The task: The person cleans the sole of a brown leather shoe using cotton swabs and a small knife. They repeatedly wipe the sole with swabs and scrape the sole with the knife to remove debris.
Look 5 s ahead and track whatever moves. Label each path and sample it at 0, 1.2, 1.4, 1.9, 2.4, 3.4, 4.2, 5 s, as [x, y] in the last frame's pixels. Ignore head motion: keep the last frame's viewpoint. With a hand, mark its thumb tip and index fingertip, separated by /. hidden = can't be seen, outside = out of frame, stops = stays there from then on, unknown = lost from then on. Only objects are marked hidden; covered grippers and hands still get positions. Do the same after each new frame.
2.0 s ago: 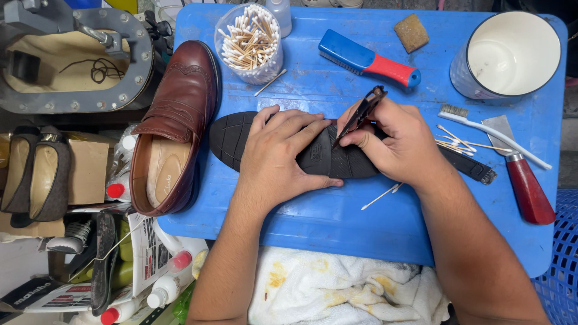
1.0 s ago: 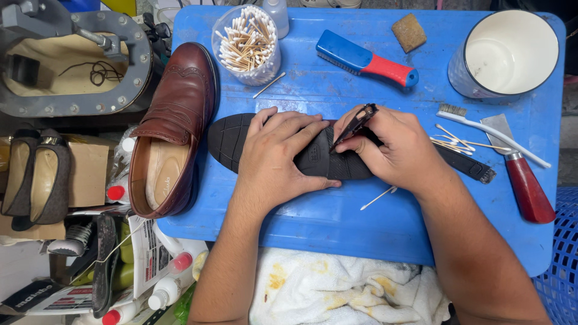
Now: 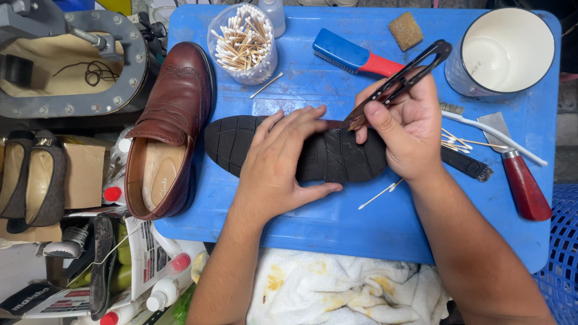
small black folding knife: [396, 85] [368, 140] [364, 136] [360, 140] [359, 137] [426, 100] [413, 147] [412, 145]
left hand: [338, 190]/[323, 133] [343, 190]/[330, 117] [343, 189]/[330, 117] [342, 188]/[330, 117] [343, 188]/[329, 116] [346, 182]/[321, 123] [348, 183]/[326, 121] [348, 182]/[326, 120]
right hand: [368, 109]/[382, 88] [357, 152]/[353, 146] [359, 152]/[353, 145] [355, 153]/[350, 146] [353, 152]/[349, 145] [391, 115]/[421, 103] [375, 146]/[404, 147] [374, 146]/[400, 146]

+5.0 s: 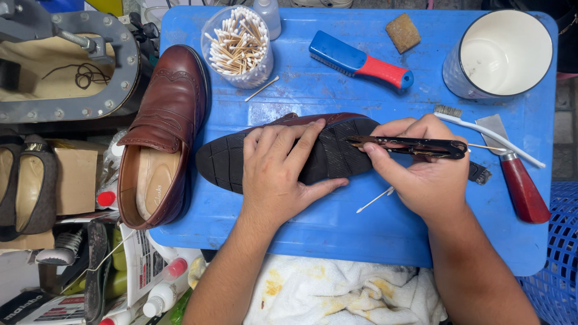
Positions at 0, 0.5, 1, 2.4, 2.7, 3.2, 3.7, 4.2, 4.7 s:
small black folding knife: [408, 146] [417, 124] [370, 102] [362, 106] [367, 104] [371, 107] [364, 119] [365, 113] [411, 86]
right hand: [371, 147]/[397, 147] [376, 133]/[390, 119] [362, 122]/[358, 111] [357, 125]/[357, 116] [359, 124]/[362, 112] [359, 123]/[361, 118] [356, 129]/[357, 126] [357, 126]/[360, 120] [382, 110]/[390, 97]

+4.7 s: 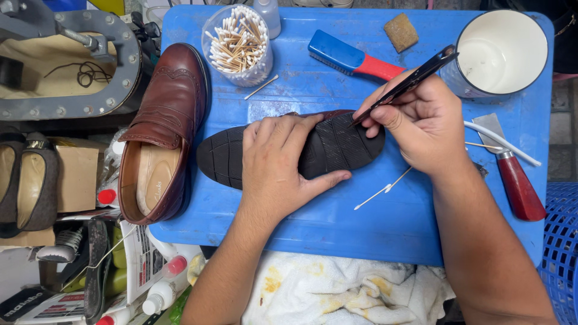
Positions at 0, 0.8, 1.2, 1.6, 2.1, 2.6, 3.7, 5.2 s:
small black folding knife: [405, 85] [376, 107] [372, 107] [372, 110] [369, 112] [364, 109] [360, 116] [394, 109]
left hand: [349, 180]/[319, 116] [350, 180]/[322, 115] [350, 180]/[323, 114] [351, 180]/[322, 114] [351, 180]/[322, 114] [350, 180]/[322, 114] [349, 180]/[322, 112] [328, 131]/[326, 121]
right hand: [377, 109]/[384, 96] [362, 123]/[358, 115] [366, 124]/[360, 117] [368, 123]/[359, 117] [364, 125]/[356, 119] [370, 126]/[355, 116] [364, 126]/[350, 118] [374, 133]/[375, 121]

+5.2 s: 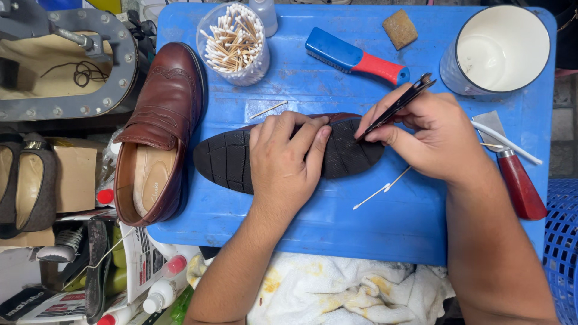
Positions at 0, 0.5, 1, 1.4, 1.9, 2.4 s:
small black folding knife: [396, 107] [391, 117] [385, 121] [383, 120] [380, 117] [380, 111]

